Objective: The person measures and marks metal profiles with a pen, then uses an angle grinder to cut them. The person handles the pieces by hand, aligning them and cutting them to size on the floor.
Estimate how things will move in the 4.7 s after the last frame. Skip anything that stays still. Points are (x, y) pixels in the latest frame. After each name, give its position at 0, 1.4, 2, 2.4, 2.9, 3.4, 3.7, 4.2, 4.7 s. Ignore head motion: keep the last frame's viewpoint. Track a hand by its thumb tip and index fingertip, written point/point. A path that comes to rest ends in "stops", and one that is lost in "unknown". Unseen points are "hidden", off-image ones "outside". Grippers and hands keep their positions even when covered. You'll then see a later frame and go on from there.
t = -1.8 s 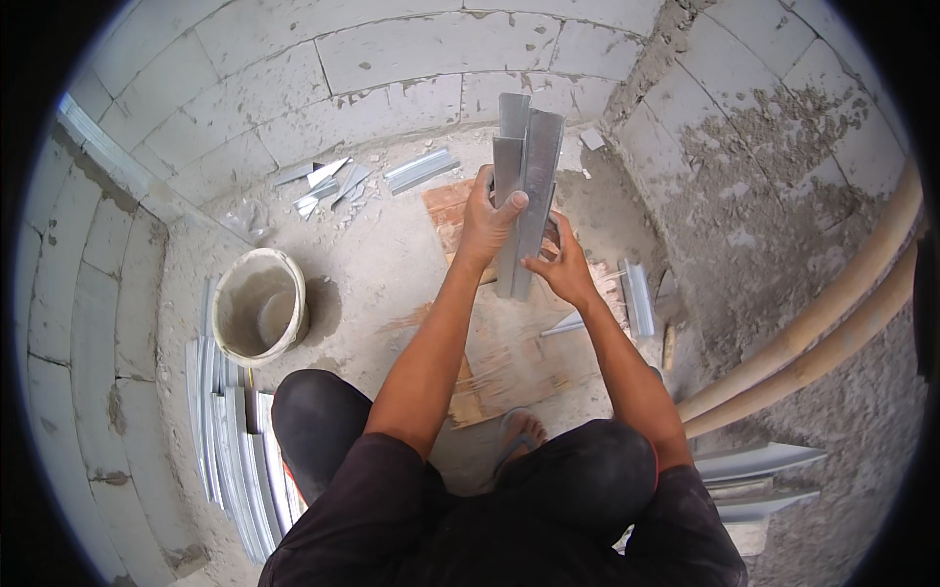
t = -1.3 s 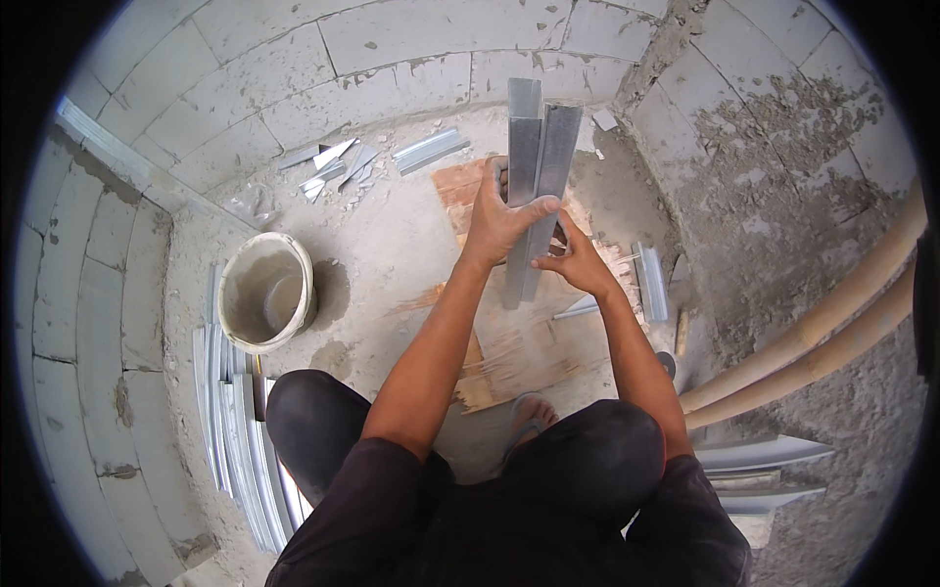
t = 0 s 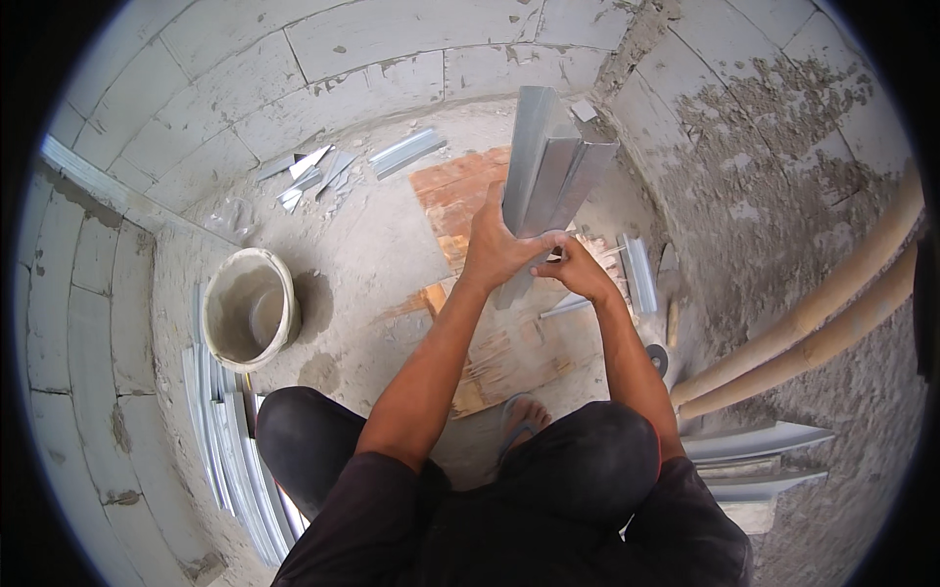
nested galvanized metal channel profiles: (546, 188) (537, 202) (548, 198) (562, 199) (564, 198) (562, 199) (553, 199) (549, 195) (510, 216)
left hand: (567, 239)/(524, 188) (558, 259)/(527, 202) (561, 260)/(524, 195) (568, 261)/(530, 197) (569, 258)/(529, 197) (566, 257)/(532, 197) (564, 257)/(531, 199) (562, 257)/(531, 198) (489, 246)/(528, 208)
right hand: (533, 274)/(529, 238) (529, 284)/(534, 226) (530, 281)/(530, 238) (533, 280)/(534, 250) (536, 280)/(536, 252) (533, 281)/(535, 252) (531, 280)/(534, 246) (532, 287)/(537, 232) (555, 314)/(535, 271)

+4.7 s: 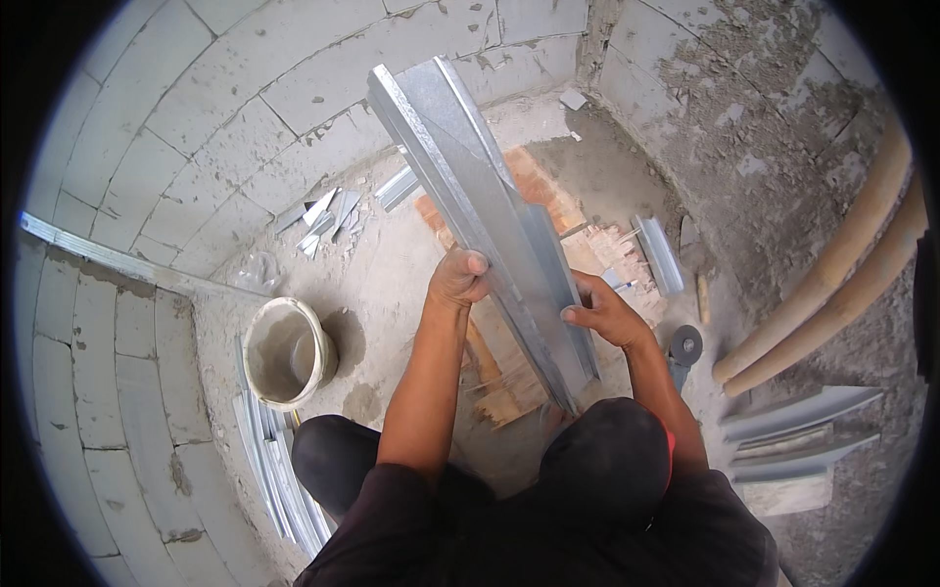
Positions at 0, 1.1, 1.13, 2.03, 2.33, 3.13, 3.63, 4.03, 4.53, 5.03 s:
nested galvanized metal channel profiles: (496, 227) (518, 199) (520, 197) (585, 201) (578, 200) (557, 189) (543, 189) (550, 193) (528, 203) (540, 209)
left hand: (474, 263)/(514, 215) (512, 288)/(524, 222) (514, 286)/(518, 217) (555, 227)/(544, 210) (565, 229)/(548, 214) (559, 221)/(543, 216) (559, 222)/(542, 209) (553, 222)/(541, 217) (553, 237)/(548, 237) (556, 244)/(543, 237)
right hand: (557, 317)/(538, 275) (524, 292)/(529, 264) (522, 288)/(528, 257) (558, 272)/(572, 247) (557, 271)/(577, 242) (551, 267)/(574, 229) (556, 274)/(570, 251) (555, 275)/(568, 250) (556, 288)/(574, 261) (559, 290)/(574, 261)

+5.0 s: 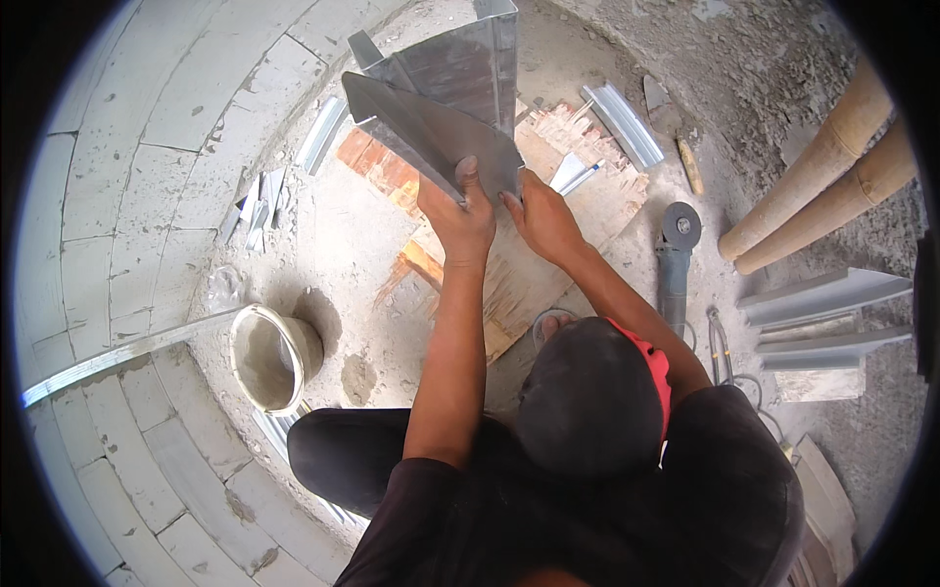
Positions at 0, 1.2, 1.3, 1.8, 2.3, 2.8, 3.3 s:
nested galvanized metal channel profiles: (448, 117) (448, 98) (446, 99) (444, 104) (448, 102) (472, 88) (534, 106)
left hand: (472, 155)/(460, 150) (500, 155)/(436, 131) (497, 158)/(438, 132) (485, 148)/(463, 141) (486, 144)/(460, 141) (496, 148)/(456, 146) (518, 160)/(471, 146)
right hand: (507, 199)/(516, 161) (505, 185)/(510, 167) (503, 188)/(507, 158) (508, 181)/(511, 172) (506, 190)/(509, 161) (512, 182)/(515, 159) (524, 194)/(531, 174)

